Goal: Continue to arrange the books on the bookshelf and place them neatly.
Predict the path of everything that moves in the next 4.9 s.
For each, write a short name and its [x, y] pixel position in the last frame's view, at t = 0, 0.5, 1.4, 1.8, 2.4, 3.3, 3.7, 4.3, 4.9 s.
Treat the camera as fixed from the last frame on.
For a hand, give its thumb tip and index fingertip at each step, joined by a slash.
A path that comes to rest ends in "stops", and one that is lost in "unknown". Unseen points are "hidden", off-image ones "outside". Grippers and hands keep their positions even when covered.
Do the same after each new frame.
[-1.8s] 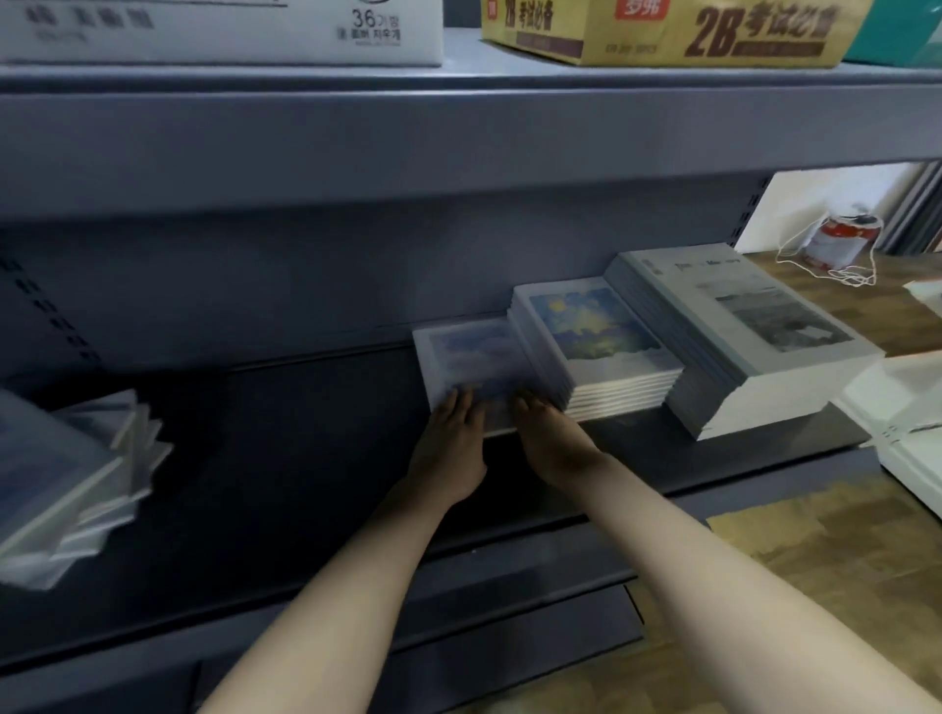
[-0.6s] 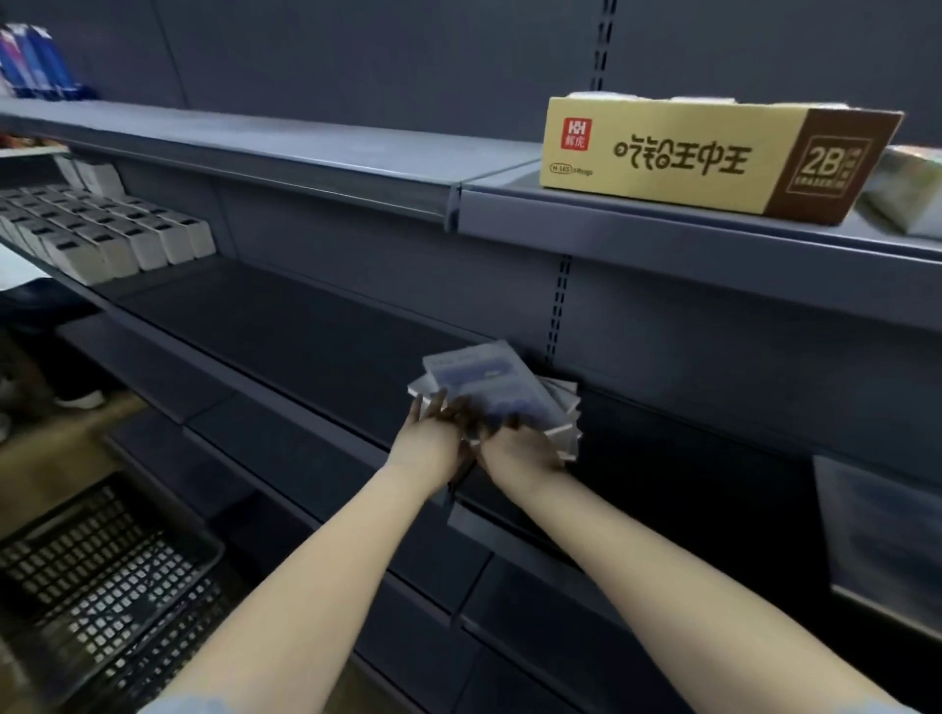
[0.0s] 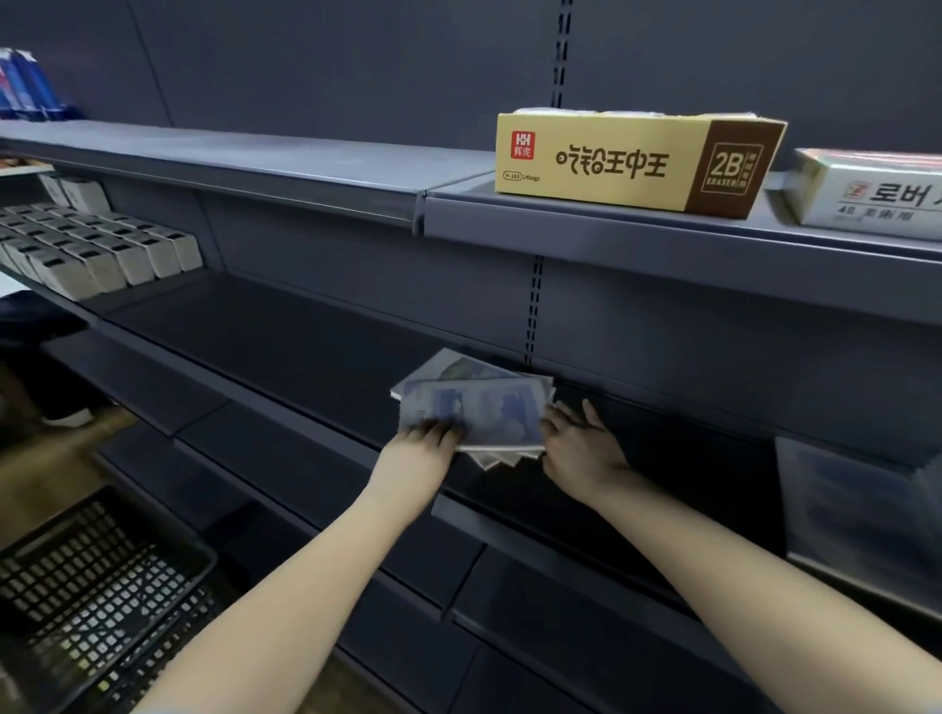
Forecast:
frosted blue-cover notebook: [474, 414] [505, 441] [836, 522] [896, 574] [889, 515] [874, 498] stops
blue and yellow starry notebook: [464, 369] [464, 369] [464, 369] [464, 369] [464, 369] [464, 369] [464, 369] [474, 392] [487, 418]
left hand: [414, 486]/[441, 446] [444, 505]/[481, 465] [758, 563]/[814, 526] [849, 641]/[892, 602] [811, 565]/[856, 532] [811, 548]/[813, 512] [583, 447]/[581, 408] [425, 448]/[423, 404] [409, 498]/[442, 442]
right hand: [545, 441]/[535, 405] [554, 463]/[527, 438] [904, 606]/[869, 592] [913, 678]/[920, 619] [919, 601]/[885, 538] [836, 576]/[816, 504] [633, 476]/[637, 433] [500, 440]/[478, 397] [565, 464]/[523, 423]

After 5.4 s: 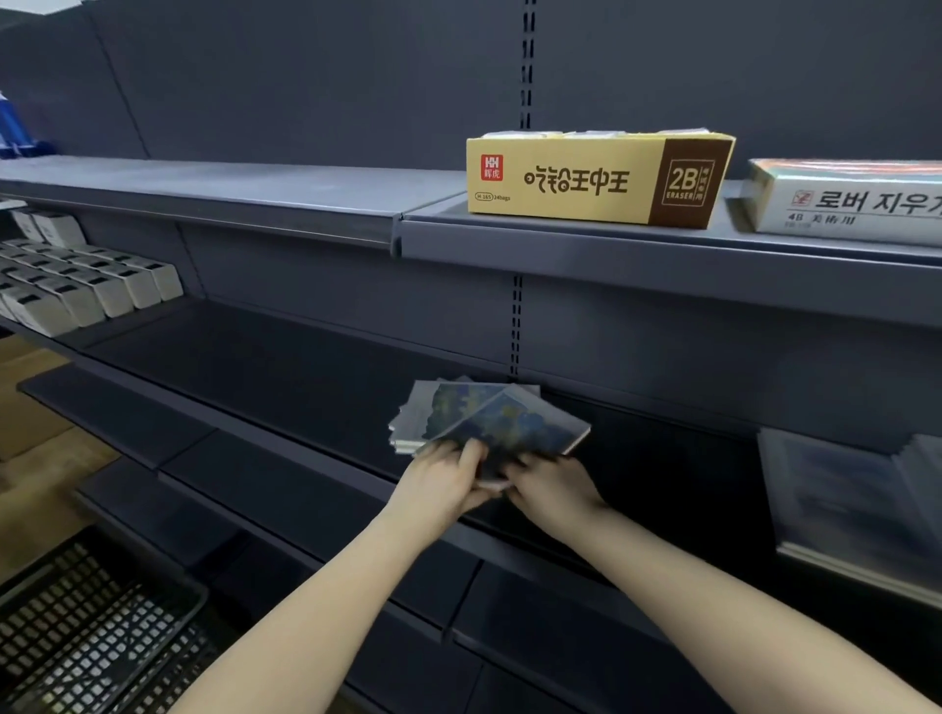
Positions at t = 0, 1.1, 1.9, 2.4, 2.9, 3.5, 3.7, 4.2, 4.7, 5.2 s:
blue and yellow starry notebook: [503, 431] [818, 519] [831, 524] [824, 507] [821, 493] [824, 493] [836, 494] stops
blue and yellow starry notebook: [446, 405] [446, 405] [446, 405] [446, 405] [446, 405] [446, 405] [446, 405] [446, 405] [475, 415] [470, 416]
left hand: [488, 520]/[476, 466] [795, 556]/[843, 528] [860, 599]/[849, 536] [832, 558]/[840, 511] [835, 541]/[839, 498] [832, 544]/[838, 504] [786, 539]/[773, 483] [552, 452]/[544, 412] [443, 443]/[435, 409] [432, 450]/[438, 422]
right hand: [516, 516]/[511, 492] [916, 612]/[886, 597] [914, 705]/[891, 634] [919, 583]/[904, 549] [916, 563]/[899, 525] [893, 597]/[887, 526] [858, 587]/[845, 516] [600, 476]/[585, 437] [457, 457]/[479, 409] [457, 458]/[476, 419]

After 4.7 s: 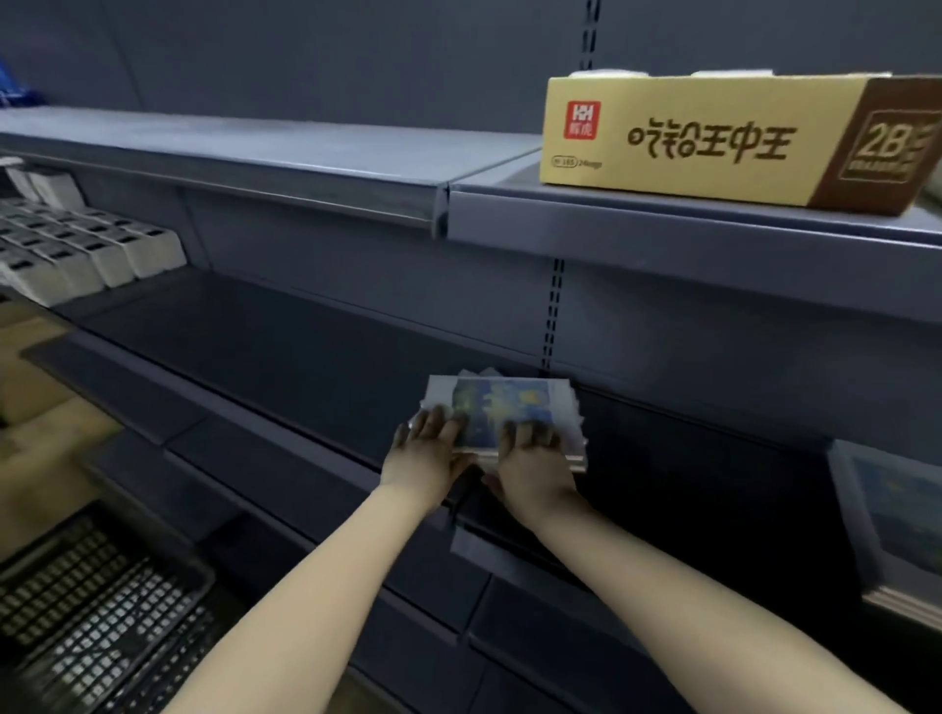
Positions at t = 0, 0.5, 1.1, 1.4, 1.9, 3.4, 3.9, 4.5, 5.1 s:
blue and yellow starry notebook: [500, 412] [496, 414] [494, 432] [508, 452] [588, 461] [920, 526] [914, 517] [933, 520] [933, 520]
frosted lavender-blue notebook: hidden hidden hidden [453, 417] [453, 417] [453, 417] [453, 417] [453, 417] [495, 417]
left hand: [470, 449]/[461, 409] [459, 459]/[466, 427] [456, 511]/[471, 477] [495, 517]/[497, 499] [547, 558]/[586, 523] [910, 590]/outside [892, 581]/[939, 537] [753, 548]/[803, 511] [493, 463]/[499, 416]
right hand: [485, 466]/[511, 413] [486, 467]/[506, 423] [541, 504]/[518, 482] [546, 538]/[532, 469] [675, 543]/[626, 509] outside outside [853, 592]/[838, 522] [545, 479]/[539, 434]

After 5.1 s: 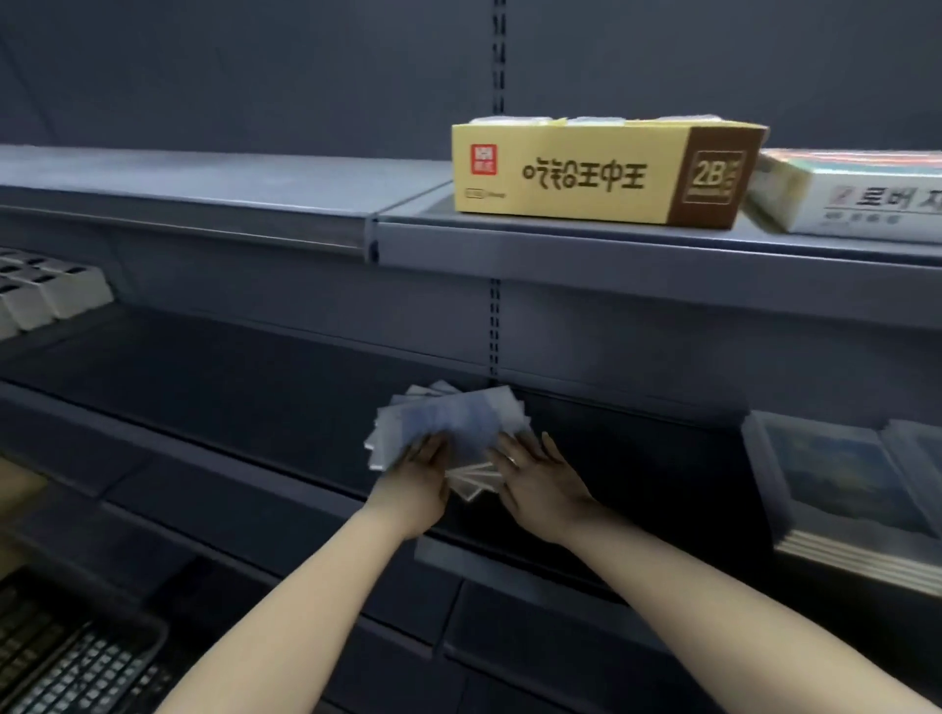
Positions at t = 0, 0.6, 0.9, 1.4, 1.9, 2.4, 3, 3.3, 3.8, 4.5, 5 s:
frosted lavender-blue notebook: [449, 427] [455, 427] [456, 441] [489, 456] [724, 468] [818, 501] [821, 471] [822, 470] [830, 469] [839, 469] [839, 469]
frosted blue cloud-cover notebook: hidden hidden hidden [413, 436] [413, 436] [413, 436] [413, 436] [413, 436] [413, 436] [413, 436] [452, 436]
left hand: [446, 469]/[448, 424] [396, 473]/[391, 447] [417, 485]/[422, 446] [464, 527]/[487, 464] [681, 517]/[684, 508] [776, 592]/[774, 554] [849, 534]/[822, 473] [844, 533]/[820, 473] [842, 531]/[821, 474] [607, 489]/[589, 443] [414, 486]/[408, 439]
right hand: [495, 478]/[487, 436] [453, 478]/[441, 454] [494, 481]/[470, 454] [572, 496]/[536, 454] [883, 585]/[822, 543] [933, 640]/outside [939, 550]/[912, 500] [924, 549]/[903, 505] [917, 557]/[907, 503] [675, 509]/[658, 466] [477, 488]/[468, 450]

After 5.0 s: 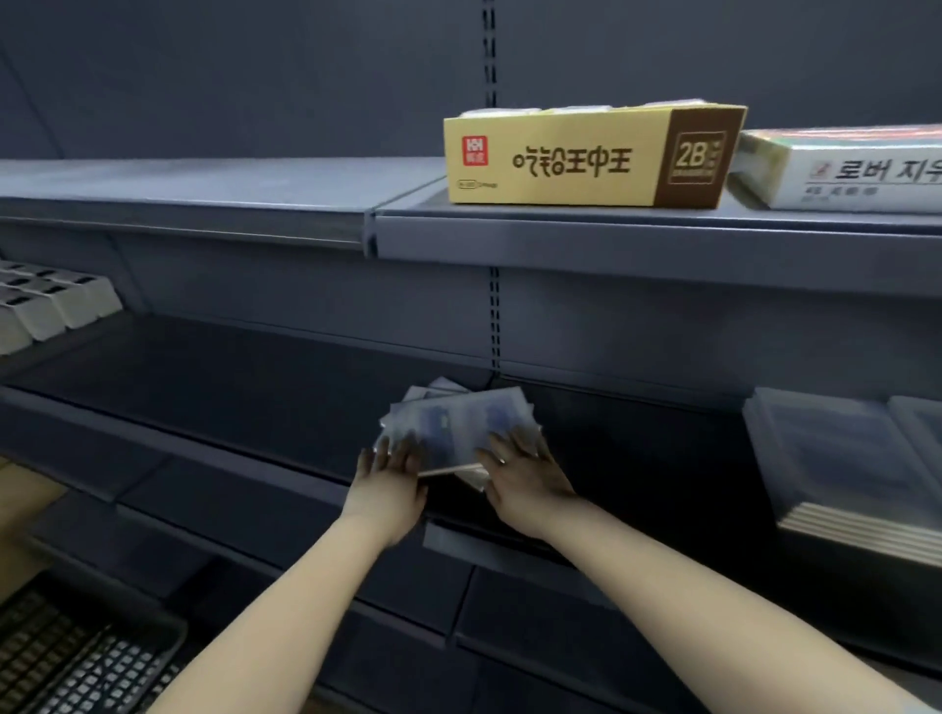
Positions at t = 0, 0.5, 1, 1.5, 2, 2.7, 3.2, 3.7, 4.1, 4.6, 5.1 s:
frosted blue cloud-cover notebook: [461, 430] [476, 433] [475, 453] [527, 452] [765, 453] [828, 451] [835, 446] stops
purple starry-cover notebook: hidden hidden [423, 433] [423, 433] [423, 433] [423, 433] [423, 433] [423, 433] [423, 433] [462, 436] [468, 440]
left hand: [425, 476]/[418, 431] [381, 514]/[403, 475] [405, 532]/[418, 497] [480, 565]/[507, 529] [719, 515]/[744, 488] [834, 536]/[812, 469] [839, 497]/[830, 445] [772, 518]/[746, 454] [584, 477]/[570, 432] [415, 471]/[411, 429] [369, 508]/[385, 485]
right hand: [486, 476]/[476, 440] [450, 477]/[449, 446] [513, 489]/[494, 464] [612, 486]/[581, 459] [934, 554]/[886, 540] outside/[931, 483] [941, 517]/[922, 490] [850, 549]/[834, 478] [640, 496]/[621, 446] [469, 477]/[460, 441] [468, 479]/[452, 445]

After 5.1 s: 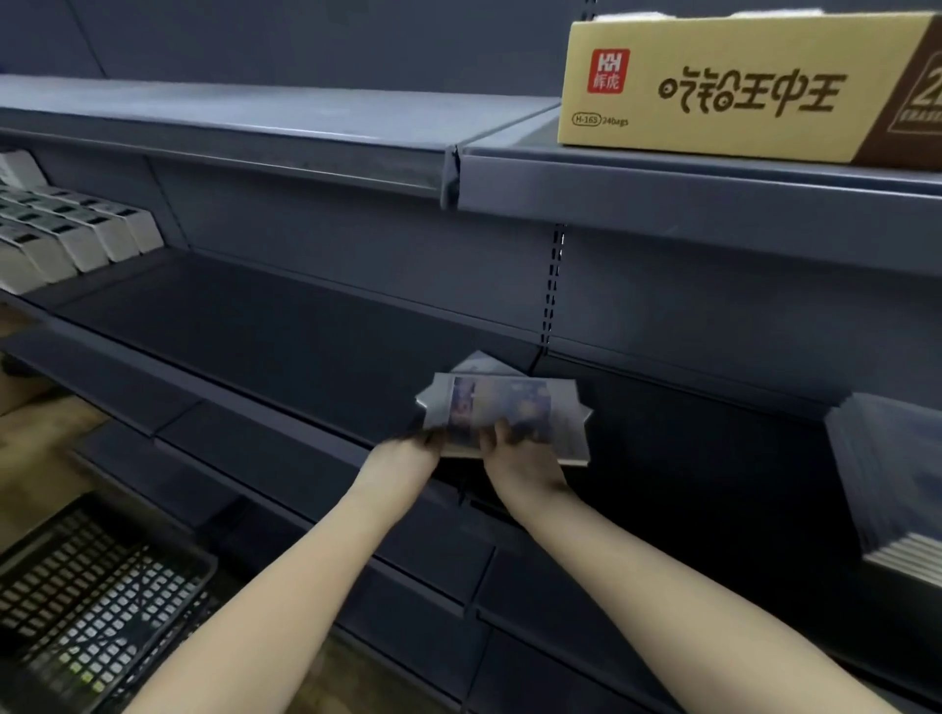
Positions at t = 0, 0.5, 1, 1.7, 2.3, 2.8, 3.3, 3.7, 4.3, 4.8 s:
purple starry-cover notebook: [503, 415] [515, 437] [578, 444] [902, 477] [925, 461] [926, 464] outside stops
gray-blue seascape notebook: [481, 365] [481, 365] [481, 365] [481, 365] [481, 365] [481, 365] [481, 365] [481, 365] [503, 409] [522, 444]
left hand: [403, 480]/[421, 459] [434, 515]/[450, 472] [584, 542]/[579, 531] [882, 569]/outside [860, 585]/[900, 539] [914, 541]/outside [814, 519]/[792, 459] [620, 478]/[602, 430] [467, 467]/[459, 423] [488, 481]/[494, 427]
right hand: [510, 462]/[495, 424] [591, 510]/[570, 481] [652, 517]/[624, 474] outside outside outside [915, 562]/[887, 483] [682, 499]/[665, 454] [553, 518]/[559, 479] [628, 526]/[617, 494]

